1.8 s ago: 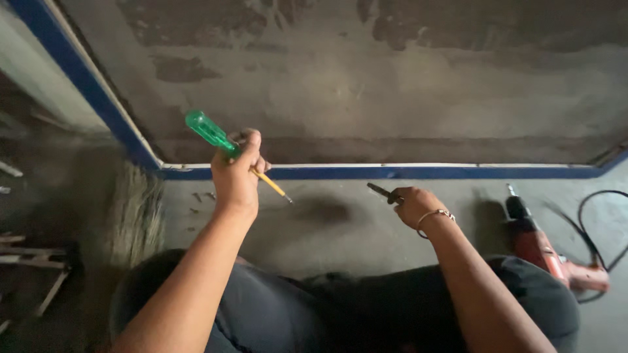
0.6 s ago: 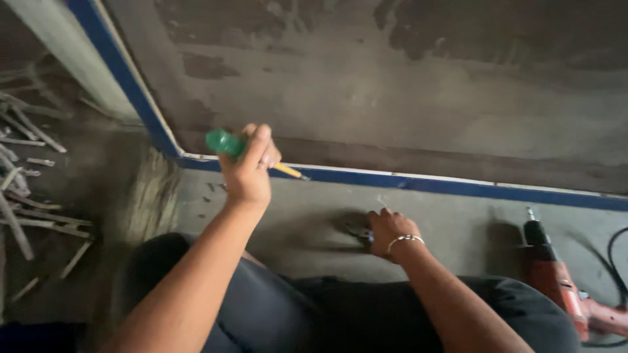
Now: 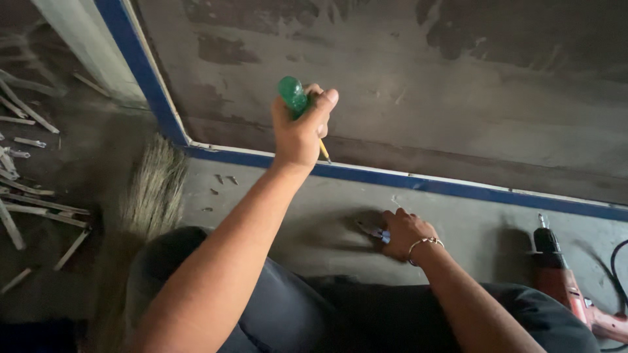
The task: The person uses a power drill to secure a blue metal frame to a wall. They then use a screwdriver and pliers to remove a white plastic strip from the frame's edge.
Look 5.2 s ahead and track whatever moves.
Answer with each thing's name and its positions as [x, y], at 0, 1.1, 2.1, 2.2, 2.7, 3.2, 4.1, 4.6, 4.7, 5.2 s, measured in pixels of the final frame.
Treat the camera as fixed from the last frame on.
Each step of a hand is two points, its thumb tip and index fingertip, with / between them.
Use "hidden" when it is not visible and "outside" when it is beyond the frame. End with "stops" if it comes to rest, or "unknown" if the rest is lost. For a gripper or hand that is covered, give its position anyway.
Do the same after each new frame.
green-handled screwdriver with yellow shaft: [314, 132] [359, 128] [335, 114] [337, 116] [342, 112] [342, 110] [344, 115] [331, 160] [332, 174] [336, 229]
blue-handled pliers: [385, 236] [462, 161] outside [395, 56] outside [396, 49] [406, 236] stops
left hand: [333, 93]/[318, 118] [404, 89]/[389, 110] [366, 71]/[351, 97] [369, 68]/[354, 94] [375, 65]/[362, 88] [376, 70]/[364, 91] [379, 82]/[373, 85] [308, 171]/[313, 147] [305, 165]/[314, 145] [314, 167]/[314, 144]
right hand: [382, 249]/[386, 221] [452, 174]/[458, 141] outside [439, 72]/[428, 52] [435, 3]/outside [428, 91]/[422, 66] [353, 36]/[331, 19] [331, 136]/[322, 136] [319, 186]/[310, 179] [342, 287]/[327, 267]

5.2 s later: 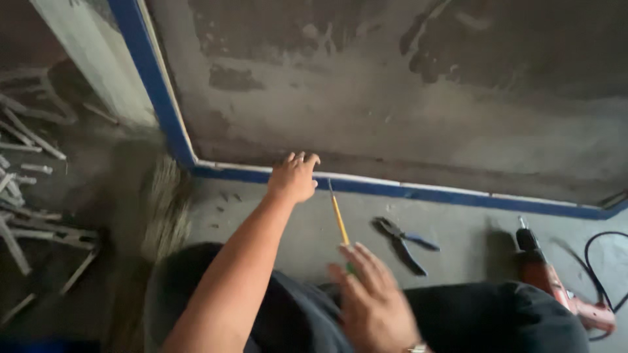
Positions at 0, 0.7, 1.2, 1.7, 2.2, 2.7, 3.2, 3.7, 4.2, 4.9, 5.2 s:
green-handled screwdriver with yellow shaft: [343, 235] [385, 224] [392, 198] [378, 197] [274, 193] [333, 194] [334, 194] [270, 180] [285, 178] [264, 167] [280, 178]
left hand: [315, 183]/[314, 162] [318, 177]/[312, 168] [316, 172]/[309, 170] [316, 171]/[309, 165] [314, 168]/[311, 165] [315, 163]/[313, 164] [315, 164]/[313, 164] [320, 162]/[316, 161] [188, 152]/[171, 138] [185, 151]/[168, 131] [181, 148]/[168, 130]
right hand: [352, 288]/[338, 270] [411, 252]/[401, 232] [422, 216]/[410, 201] [400, 210]/[389, 196] [311, 213]/[304, 200] [351, 209]/[342, 194] [353, 209]/[344, 193] [311, 201]/[309, 192] [316, 193]/[311, 181] [288, 175]/[289, 163] [306, 192]/[303, 180]

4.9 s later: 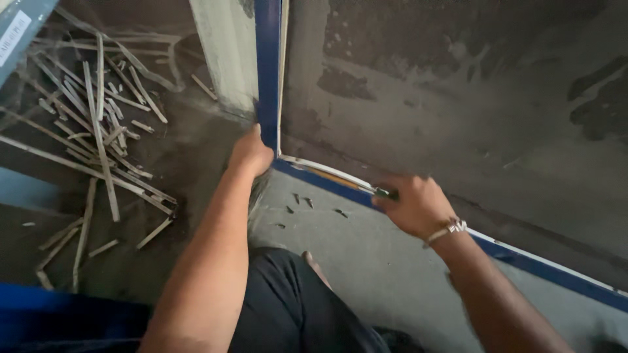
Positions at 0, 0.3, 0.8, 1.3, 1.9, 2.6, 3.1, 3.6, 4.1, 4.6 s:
green-handled screwdriver with yellow shaft: [348, 183] [355, 195] [330, 159] [348, 201] [352, 200] [360, 206] [617, 211] outside outside [559, 295]
white plastic strip: [375, 187] [375, 187] [375, 187] [375, 187] [375, 187] [375, 187] [375, 187] [369, 191] [376, 171] [374, 175]
left hand: [269, 144]/[258, 120] [267, 140]/[258, 119] [267, 144]/[257, 121] [280, 140]/[260, 130] [278, 138]/[260, 131] [276, 141]/[254, 135] [354, 176]/[344, 186] [350, 172]/[347, 176] [364, 154]/[362, 154] [381, 179]/[373, 171]
right hand: [374, 200]/[376, 186] [380, 218]/[380, 204] [342, 154]/[358, 152] [371, 224]/[373, 210] [374, 224]/[372, 209] [385, 234]/[382, 218] [558, 248]/[566, 266] [557, 259]/[562, 262] [556, 261]/[555, 260] [496, 259]/[477, 261]

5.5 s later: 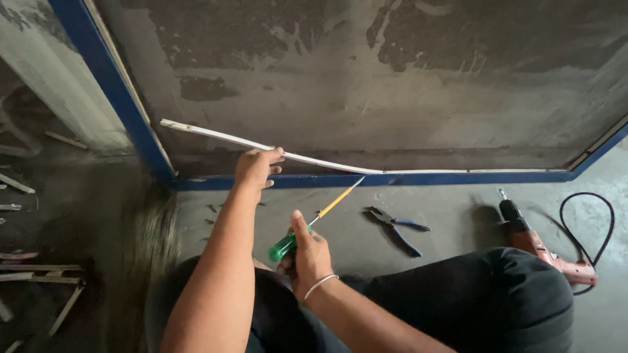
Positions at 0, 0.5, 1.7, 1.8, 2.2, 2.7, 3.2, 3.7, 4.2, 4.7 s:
green-handled screwdriver with yellow shaft: [322, 213] [316, 209] [294, 178] [296, 178] [300, 173] [305, 168] [322, 156] [346, 156] [320, 159] [305, 169]
white plastic strip: [273, 150] [272, 150] [269, 150] [269, 150] [268, 159] [270, 150] [278, 115] [295, 91] [279, 97] [499, 132]
left hand: [280, 150]/[279, 152] [278, 151]/[279, 151] [268, 169]/[261, 154] [267, 171]/[262, 156] [245, 155]/[254, 152] [257, 138]/[258, 143] [286, 127]/[282, 126] [322, 144]/[329, 115] [282, 146]/[283, 141] [262, 154]/[256, 150]
right hand: [297, 211]/[290, 234] [298, 204]/[287, 223] [274, 168]/[258, 175] [294, 182]/[292, 187] [432, 177]/[439, 172] [428, 183]/[435, 177] [425, 182]/[434, 177] [364, 170]/[362, 153] [366, 168]/[365, 157] [404, 161]/[402, 163]

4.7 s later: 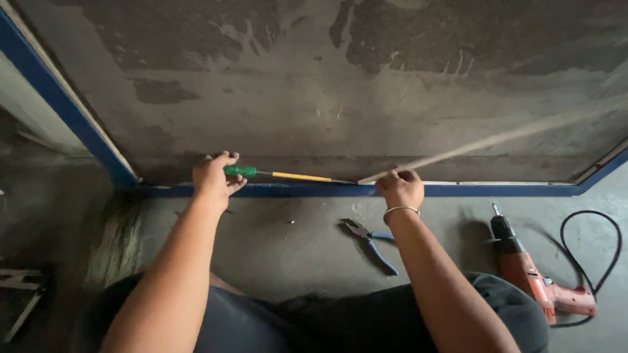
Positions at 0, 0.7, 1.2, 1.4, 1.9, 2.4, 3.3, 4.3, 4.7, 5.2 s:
green-handled screwdriver with yellow shaft: [280, 175] [280, 175] [282, 175] [281, 173] [277, 180] [276, 180] [215, 178] [216, 177] [216, 176] [213, 154]
white plastic strip: [491, 140] [486, 196] [87, 131] outside hidden hidden hidden hidden hidden hidden
left hand: [233, 158]/[227, 154] [235, 155]/[226, 153] [236, 155]/[228, 154] [237, 151]/[230, 150] [237, 163]/[221, 186] [227, 173]/[226, 176] [160, 174]/[148, 179] [163, 165]/[149, 166] [165, 164]/[167, 165] [150, 144]/[149, 143]
right hand: [390, 168]/[388, 169] [421, 174]/[415, 174] [200, 239]/[191, 199] [252, 211]/[252, 183] [467, 187]/[467, 194] [471, 184]/[461, 195] [400, 186]/[409, 193] [421, 180]/[435, 181] stops

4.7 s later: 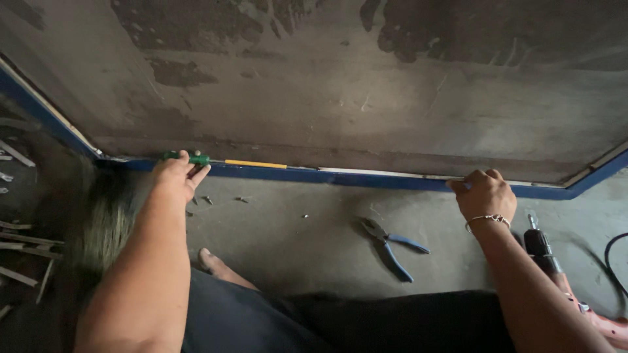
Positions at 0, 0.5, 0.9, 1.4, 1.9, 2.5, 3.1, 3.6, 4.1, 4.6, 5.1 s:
green-handled screwdriver with yellow shaft: [235, 162] [233, 140] [235, 154] [236, 158] [238, 162] [240, 162] [237, 153] [238, 153] [248, 162] [251, 159] [245, 128]
left hand: [186, 147]/[188, 148] [172, 127]/[171, 126] [182, 140]/[172, 137] [186, 145]/[186, 141] [191, 151]/[173, 151] [195, 152]/[173, 154] [190, 138]/[165, 134] [190, 140]/[167, 137] [210, 153]/[185, 153] [210, 152]/[186, 152] [188, 109]/[159, 98]

